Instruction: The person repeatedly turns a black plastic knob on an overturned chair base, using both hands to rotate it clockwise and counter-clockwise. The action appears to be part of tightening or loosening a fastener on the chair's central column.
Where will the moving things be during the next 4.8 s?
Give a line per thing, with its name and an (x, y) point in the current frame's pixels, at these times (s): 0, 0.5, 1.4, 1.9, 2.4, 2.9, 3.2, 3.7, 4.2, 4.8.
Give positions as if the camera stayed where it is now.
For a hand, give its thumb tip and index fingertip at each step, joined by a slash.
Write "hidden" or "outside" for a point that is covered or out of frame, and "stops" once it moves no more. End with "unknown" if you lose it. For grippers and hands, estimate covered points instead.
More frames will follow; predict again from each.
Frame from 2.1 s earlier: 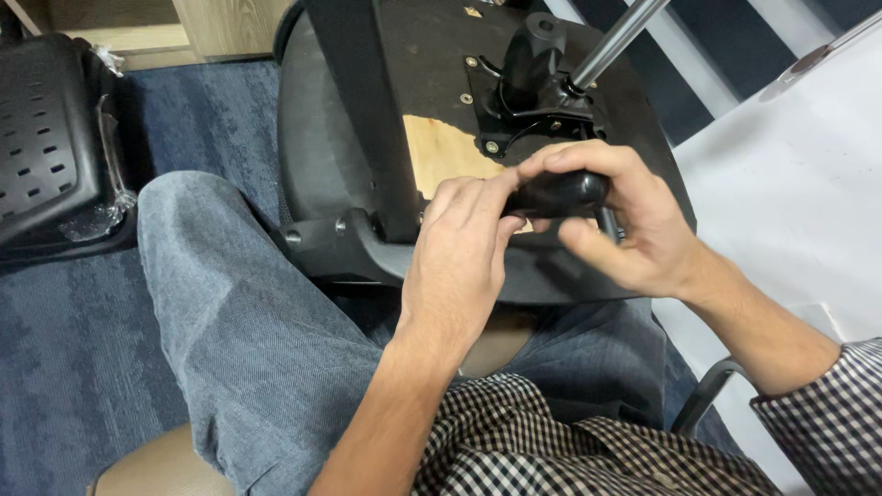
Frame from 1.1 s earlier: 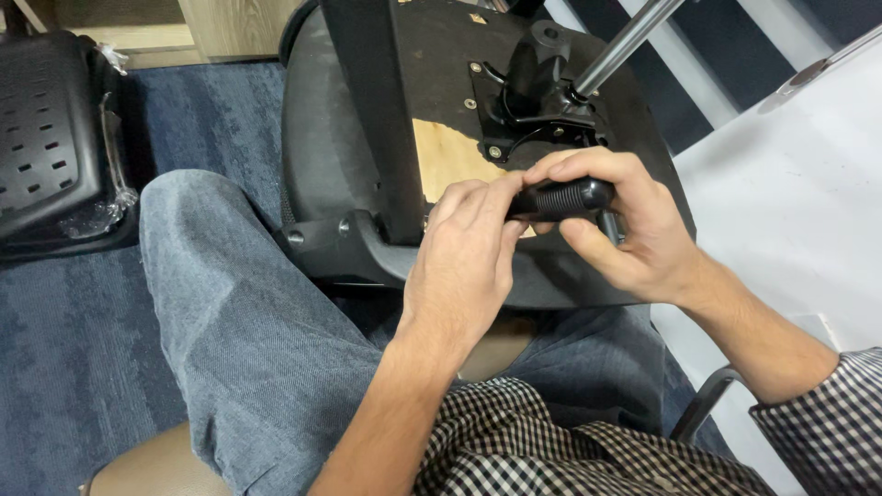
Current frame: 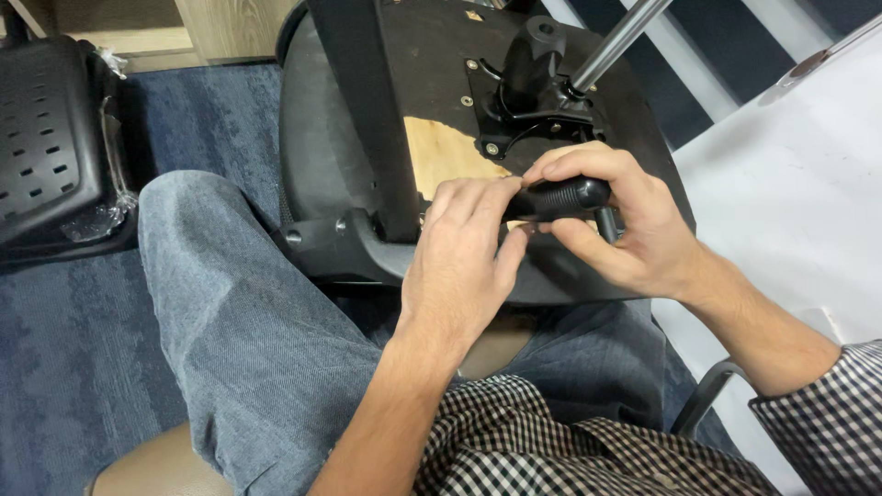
black ribbed-handle screwdriver: (549, 200) (548, 196) (549, 201) (555, 208) (554, 195) (564, 189) (562, 173) (562, 175) (564, 181) (565, 195)
left hand: (520, 233)/(517, 182) (527, 230)/(517, 182) (516, 232)/(518, 188) (521, 230)/(521, 191) (531, 225)/(530, 184) (534, 214)/(528, 173) (535, 219)/(528, 168) (546, 224)/(533, 166) (550, 229)/(535, 169) (542, 228)/(537, 189)
right hand: (555, 224)/(558, 169) (547, 221)/(557, 162) (538, 232)/(560, 163) (542, 242)/(553, 175) (556, 223)/(576, 151) (555, 225)/(570, 148) (559, 199)/(575, 129) (565, 200)/(592, 133) (560, 208)/(591, 138) (564, 224)/(581, 165)

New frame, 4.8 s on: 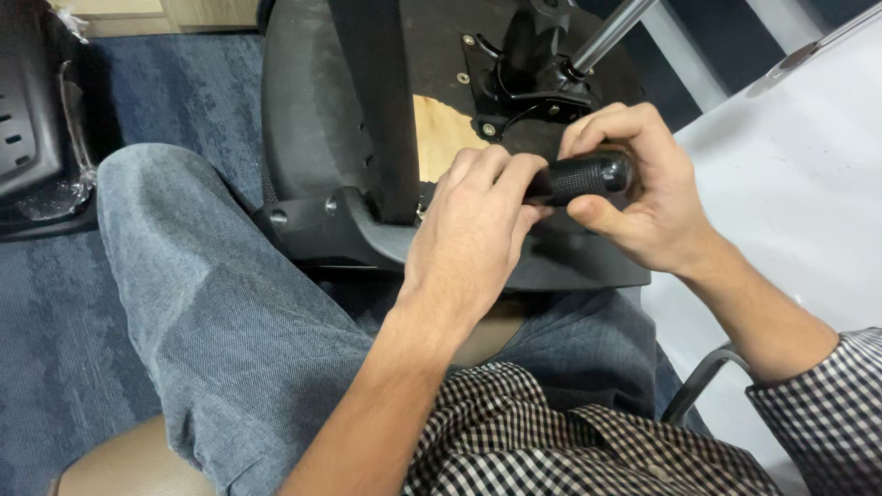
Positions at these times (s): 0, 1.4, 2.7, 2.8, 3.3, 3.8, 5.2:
black ribbed-handle screwdriver: (568, 179) (579, 160) (572, 174) (572, 175) (572, 179) (569, 161) (580, 170)
left hand: (542, 214)/(539, 173) (558, 199)/(552, 142) (552, 203)/(541, 152) (553, 199)/(544, 148) (548, 208)/(552, 151) (547, 190)/(545, 129) (554, 200)/(547, 145)
right hand: (567, 209)/(586, 148) (581, 189)/(613, 114) (567, 205)/(586, 136) (568, 218)/(582, 144) (572, 214)/(596, 141) (585, 197)/(599, 130) (580, 197)/(598, 141)

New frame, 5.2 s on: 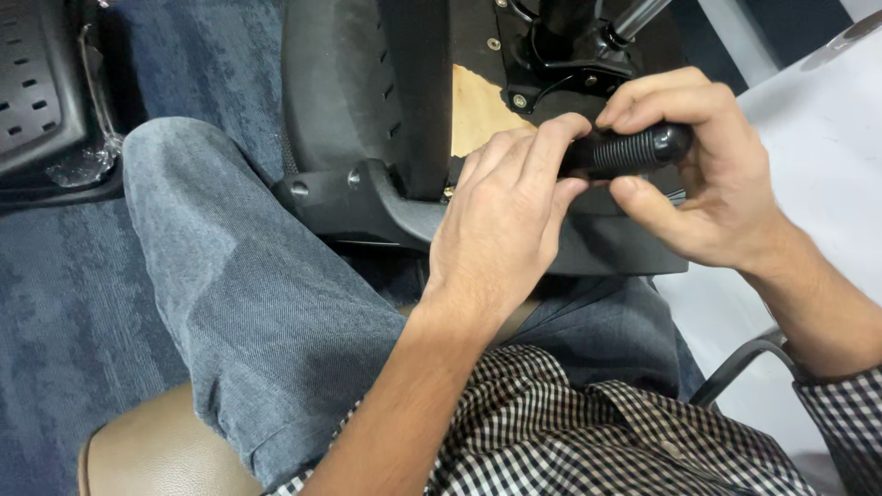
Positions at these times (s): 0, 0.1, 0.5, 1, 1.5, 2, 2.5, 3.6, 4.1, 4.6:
left hand: (583, 185)/(580, 125) (586, 186)/(582, 119) (587, 180)/(584, 108) (586, 206)/(581, 139) (586, 188)/(575, 135) (567, 184)/(575, 117) (590, 208)/(585, 137) (576, 184)/(577, 119) stops
right hand: (612, 182)/(637, 121) (610, 180)/(643, 112) (607, 178)/(641, 102) (604, 197)/(625, 123) (612, 186)/(646, 113) (608, 183)/(647, 107) (604, 193)/(629, 132) (618, 187)/(641, 115) (627, 176)/(651, 113) (617, 178)/(644, 111)

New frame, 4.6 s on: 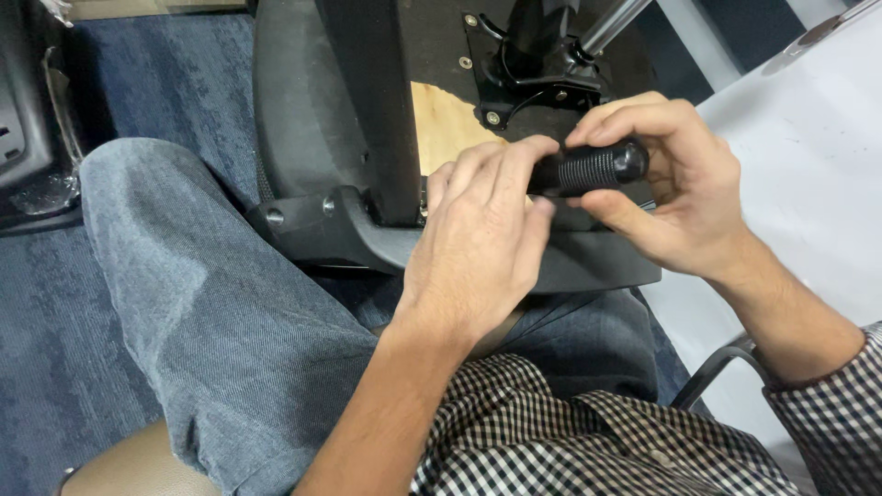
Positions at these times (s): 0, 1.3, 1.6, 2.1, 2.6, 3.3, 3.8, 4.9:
black ribbed-handle screwdriver: (573, 169) (583, 159) (577, 167) (574, 172) (576, 174) (575, 187) (575, 182) (583, 184)
left hand: (545, 206)/(547, 144) (551, 219)/(524, 113) (542, 200)/(534, 154) (557, 204)/(545, 148) (555, 201)/(548, 141) (553, 222)/(551, 161) (557, 226)/(551, 160) (558, 219)/(549, 165)
right hand: (584, 199)/(607, 135) (585, 184)/(620, 117) (579, 216)/(606, 138) (588, 213)/(614, 136) (580, 218)/(610, 143) (568, 217)/(601, 141) stops

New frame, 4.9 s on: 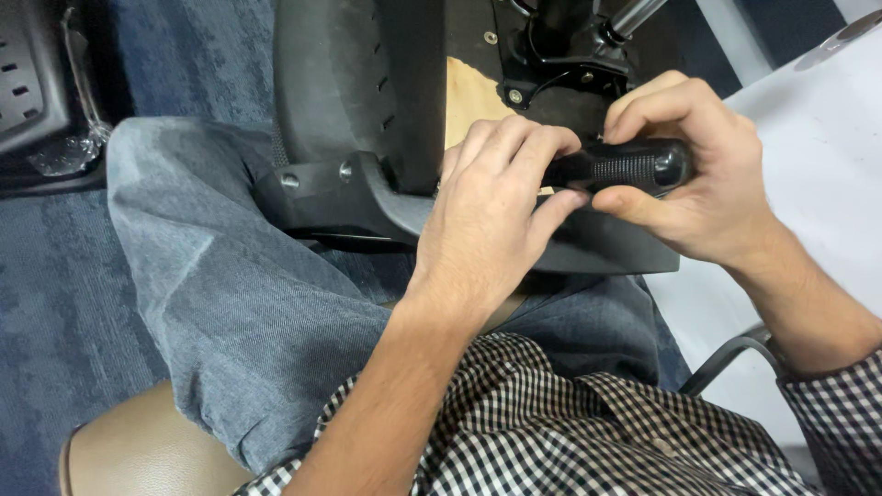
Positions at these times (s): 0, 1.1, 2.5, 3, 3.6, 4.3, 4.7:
black ribbed-handle screwdriver: (606, 165) (605, 158) (607, 149) (603, 147) (598, 158) stops
left hand: (579, 201)/(573, 144) (576, 191)/(575, 131) (568, 183)/(564, 130) (563, 176)/(554, 131) (564, 183)/(567, 137) (563, 175)/(560, 123) (568, 184)/(566, 128)
right hand: (591, 197)/(624, 126) (590, 195)/(615, 120) (604, 183)/(632, 107) (605, 179)/(641, 97) (610, 194)/(632, 115) (614, 185)/(615, 128) (612, 190)/(622, 122)

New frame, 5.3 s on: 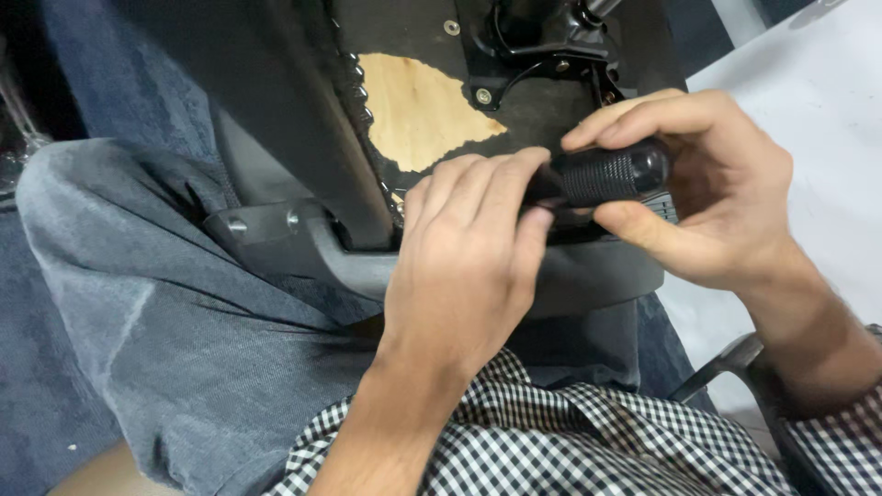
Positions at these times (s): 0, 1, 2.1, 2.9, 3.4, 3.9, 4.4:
black ribbed-handle screwdriver: (582, 178) (587, 179) (588, 180) (588, 187) (587, 198) (592, 181) (588, 174)
left hand: (543, 213)/(539, 150) (545, 216)/(539, 156) (559, 230)/(541, 152) (550, 221)/(548, 154) (546, 224)/(541, 168) (549, 218)/(542, 151) (540, 223)/(532, 143)
right hand: (600, 213)/(622, 135) (592, 212)/(616, 146) (586, 219)/(619, 130) (591, 225)/(613, 143) (584, 237)/(617, 158) (580, 222)/(608, 148) (587, 217)/(614, 133)

